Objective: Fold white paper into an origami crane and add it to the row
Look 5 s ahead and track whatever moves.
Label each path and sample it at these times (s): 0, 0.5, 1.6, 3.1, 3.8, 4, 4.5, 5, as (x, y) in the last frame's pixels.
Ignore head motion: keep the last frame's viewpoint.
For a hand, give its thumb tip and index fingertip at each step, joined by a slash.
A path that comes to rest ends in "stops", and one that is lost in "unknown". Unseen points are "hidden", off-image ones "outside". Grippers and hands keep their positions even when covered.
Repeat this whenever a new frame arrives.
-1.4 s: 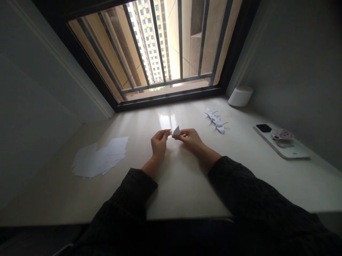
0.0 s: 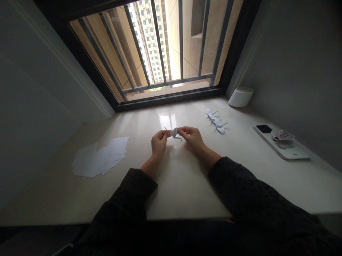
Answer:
left hand: (169, 131)/(171, 132) (169, 131)/(171, 131) (171, 132)/(174, 130) (171, 128)/(174, 137) (166, 128)/(173, 139) (164, 128)/(173, 139) (167, 129)/(171, 141) (166, 129)/(173, 127)
right hand: (178, 130)/(176, 130) (178, 131)/(176, 132) (178, 129)/(177, 130) (178, 127)/(177, 136) (180, 127)/(178, 137) (180, 126)/(177, 137) (179, 126)/(178, 136) (182, 123)/(183, 132)

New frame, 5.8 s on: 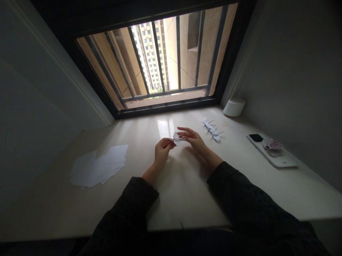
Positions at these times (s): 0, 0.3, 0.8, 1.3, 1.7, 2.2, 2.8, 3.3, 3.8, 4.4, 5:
white origami crane: (177, 138) (178, 140) (179, 142) (180, 145) (181, 143) (180, 143) (173, 141) (173, 141) (174, 142) (173, 141) (170, 140)
left hand: (175, 142)/(173, 141) (176, 143)/(174, 142) (178, 146)/(177, 141) (181, 148)/(180, 143) (181, 147)/(180, 142) (178, 146)/(178, 141) (171, 142)/(171, 136) (171, 143)/(171, 136) (171, 143)/(173, 139) (170, 142)/(171, 138) (171, 141)/(169, 135)
right hand: (182, 137)/(178, 129) (180, 141)/(177, 134) (179, 141)/(178, 136) (179, 141)/(177, 137) (180, 139)/(179, 141) (180, 140)/(182, 145) (174, 142)/(173, 147) (172, 145)/(172, 148) (172, 149)/(172, 146) (171, 149)/(174, 149) (179, 140)/(179, 136)

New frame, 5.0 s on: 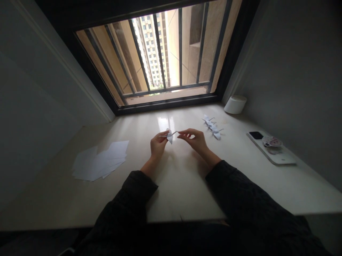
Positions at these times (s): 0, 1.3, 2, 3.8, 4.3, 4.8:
white origami crane: (170, 137) (219, 141) (221, 142) stops
white square paper sheet: hidden hidden hidden hidden (149, 140) (157, 141)
left hand: (171, 137)/(169, 131) (178, 143)/(178, 138) (179, 143)/(178, 138) unknown
right hand: (179, 137)/(179, 132) (226, 134)/(226, 133) (228, 133)/(228, 129) (179, 150)/(177, 148) (175, 149)/(174, 142) (161, 153)/(164, 150)

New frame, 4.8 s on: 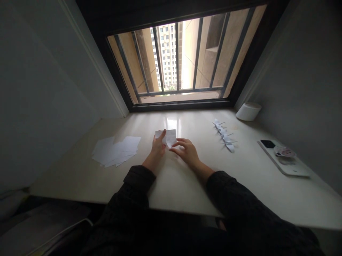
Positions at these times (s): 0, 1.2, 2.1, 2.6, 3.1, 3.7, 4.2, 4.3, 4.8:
white square paper sheet: (167, 138) (177, 137) (178, 137) (175, 135) (172, 138) (174, 140) (174, 139) stops
left hand: (165, 130)/(164, 131) (176, 136)/(171, 130) (175, 136)/(173, 131) (173, 131)/(172, 128) (170, 135)/(169, 133) (172, 136)/(172, 134) (172, 136)/(171, 133) (171, 136)/(171, 133) (172, 134)/(173, 135)
right hand: (170, 149)/(173, 147) (184, 139)/(186, 136) (184, 139)/(185, 134) (182, 135)/(182, 131) (178, 139)/(179, 135) (178, 138)/(179, 134) (177, 138)/(178, 134) (177, 138)/(178, 133) (177, 135)/(181, 129)

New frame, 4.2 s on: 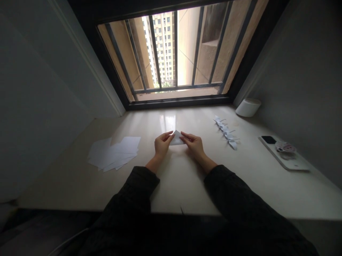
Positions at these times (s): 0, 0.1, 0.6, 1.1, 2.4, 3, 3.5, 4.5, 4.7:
white square paper sheet: (177, 139) (176, 139) (176, 137) (181, 128) (178, 131) (181, 126) (181, 125) (179, 124) (177, 123)
left hand: (174, 136)/(173, 132) (174, 135)/(173, 132) (174, 134)/(175, 135) (176, 126)/(176, 127) (172, 128)/(171, 127) (179, 132)/(179, 135) (178, 131)/(178, 134) (177, 131)/(177, 133) (175, 130)/(176, 132)
right hand: (181, 138)/(181, 133) (180, 138)/(180, 133) (180, 135)/(183, 128) (178, 130)/(179, 134) (175, 135)/(176, 139) (180, 131)/(180, 135) (179, 131)/(178, 135) (181, 130)/(181, 133) (183, 129)/(183, 132)

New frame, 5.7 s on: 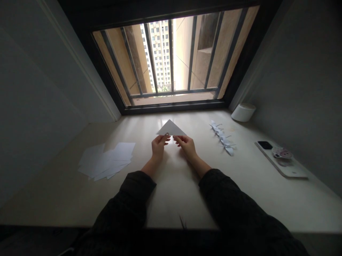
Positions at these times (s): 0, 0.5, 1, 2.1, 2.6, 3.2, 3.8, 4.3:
white square paper sheet: (170, 129) (176, 131) (177, 130) (170, 131) (172, 137) (172, 135) stops
left hand: (167, 134)/(169, 137) (169, 135)/(169, 139) (162, 133)/(162, 139) (164, 133)/(167, 139) (166, 135)/(167, 139) (172, 141)/(174, 134) (159, 132)/(159, 132) (156, 131)/(159, 135)
right hand: (174, 137)/(174, 137) (175, 137)/(175, 137) (178, 135)/(177, 139) (180, 134)/(177, 133) (178, 138)/(175, 134) (176, 141)/(174, 133) (180, 133)/(177, 132) (179, 134)/(180, 136)

